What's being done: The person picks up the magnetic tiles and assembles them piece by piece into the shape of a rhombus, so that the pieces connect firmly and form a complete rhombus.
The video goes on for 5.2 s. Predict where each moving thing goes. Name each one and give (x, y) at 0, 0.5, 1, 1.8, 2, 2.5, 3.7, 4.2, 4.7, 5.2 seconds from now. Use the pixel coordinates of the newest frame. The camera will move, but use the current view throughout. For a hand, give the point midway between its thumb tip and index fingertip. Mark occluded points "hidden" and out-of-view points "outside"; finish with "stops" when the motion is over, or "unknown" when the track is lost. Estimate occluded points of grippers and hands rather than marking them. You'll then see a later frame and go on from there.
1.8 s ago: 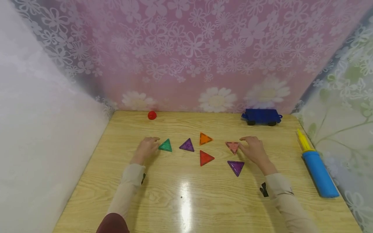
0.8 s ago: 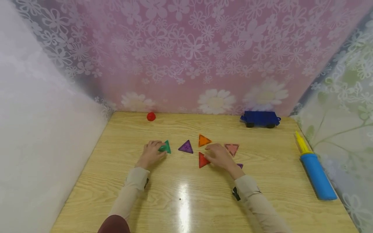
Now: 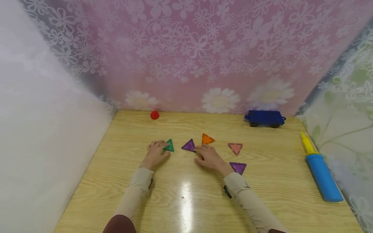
green triangular magnetic tile: (169, 146) (169, 147) (169, 149) (170, 152) (170, 152) (170, 152) (170, 153) (172, 154) (173, 154) (178, 155)
purple triangular magnetic tile: (189, 146) (189, 147) (188, 150) (188, 156) stops
left hand: (174, 148) (174, 149) (173, 151) (175, 154) (175, 151) (176, 150) (177, 152) (178, 153) (180, 153) (184, 155)
right hand: (198, 154) (198, 156) (198, 159) (199, 163) (198, 160) (194, 155) (191, 153) stops

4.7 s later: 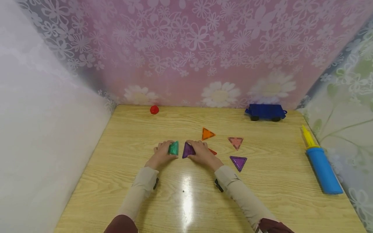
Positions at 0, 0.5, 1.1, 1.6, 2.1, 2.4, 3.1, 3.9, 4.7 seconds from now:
right hand: (191, 148) (190, 149) (189, 149) (188, 153) (189, 153) (189, 152) (189, 151) (192, 148) (206, 151)

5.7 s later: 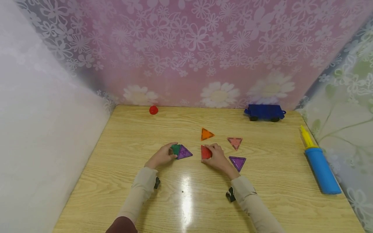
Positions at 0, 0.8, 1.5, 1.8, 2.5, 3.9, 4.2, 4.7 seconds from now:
green triangular magnetic tile: (176, 150) (177, 149) (180, 149) (180, 150) (182, 150) stops
red triangular magnetic tile: (206, 153) (206, 152) (202, 152) (198, 153) (196, 151) (193, 150) (192, 150) (191, 147)
left hand: (182, 149) (182, 149) (184, 149) (185, 150) (187, 150) (191, 151) stops
right hand: (207, 152) (207, 151) (206, 149) (202, 150) (201, 148) (194, 150) (195, 150) (197, 150)

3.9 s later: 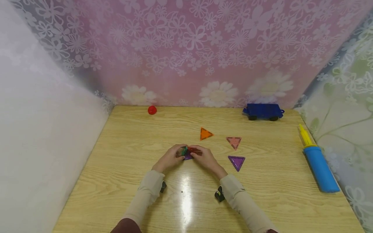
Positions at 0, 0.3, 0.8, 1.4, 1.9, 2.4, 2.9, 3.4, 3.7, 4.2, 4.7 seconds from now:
green triangular magnetic tile: (184, 151) (184, 151) (183, 151) (179, 150) (174, 148) (171, 147) stops
purple triangular magnetic tile: (188, 157) (189, 156) (190, 152) (185, 151) (181, 149) (178, 147) stops
red triangular magnetic tile: (192, 150) (191, 150) (190, 147) (186, 146) (181, 144) (178, 142) stops
purple triangular magnetic tile: (237, 162) (237, 162) (237, 162) (237, 162) (237, 162) (237, 162) (237, 160) (236, 161) (233, 161) (221, 160) (208, 158)
left hand: (190, 151) (191, 151) (191, 150) (187, 149) (182, 147) (179, 146) unknown
right hand: (194, 150) (194, 150) (197, 150) (203, 149) (215, 150) (227, 152) (240, 157) (242, 161) (238, 161) (225, 160) (213, 157)

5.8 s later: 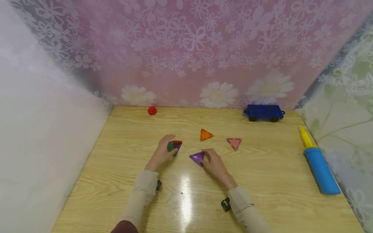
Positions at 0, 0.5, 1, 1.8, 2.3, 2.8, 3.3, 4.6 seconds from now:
pink triangular magnetic tile: (234, 143) (234, 143) (234, 142) (234, 143) (234, 146) (235, 152) (235, 157) (235, 158)
left hand: (180, 142) (195, 151) (199, 161) (198, 162) unknown
right hand: (205, 155) (224, 148) (235, 146) (236, 150) (237, 154) (238, 160) (239, 165) (242, 156)

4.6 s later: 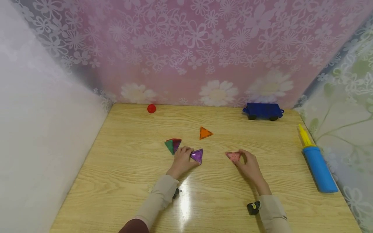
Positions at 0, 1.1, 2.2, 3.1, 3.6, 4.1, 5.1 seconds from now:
pink triangular magnetic tile: (234, 157) (230, 157) (214, 160) (211, 160) stops
left hand: (201, 156) (203, 155) (206, 158) stops
right hand: (241, 155) (236, 155) (220, 159) (217, 159) (217, 159) (217, 159) (209, 139)

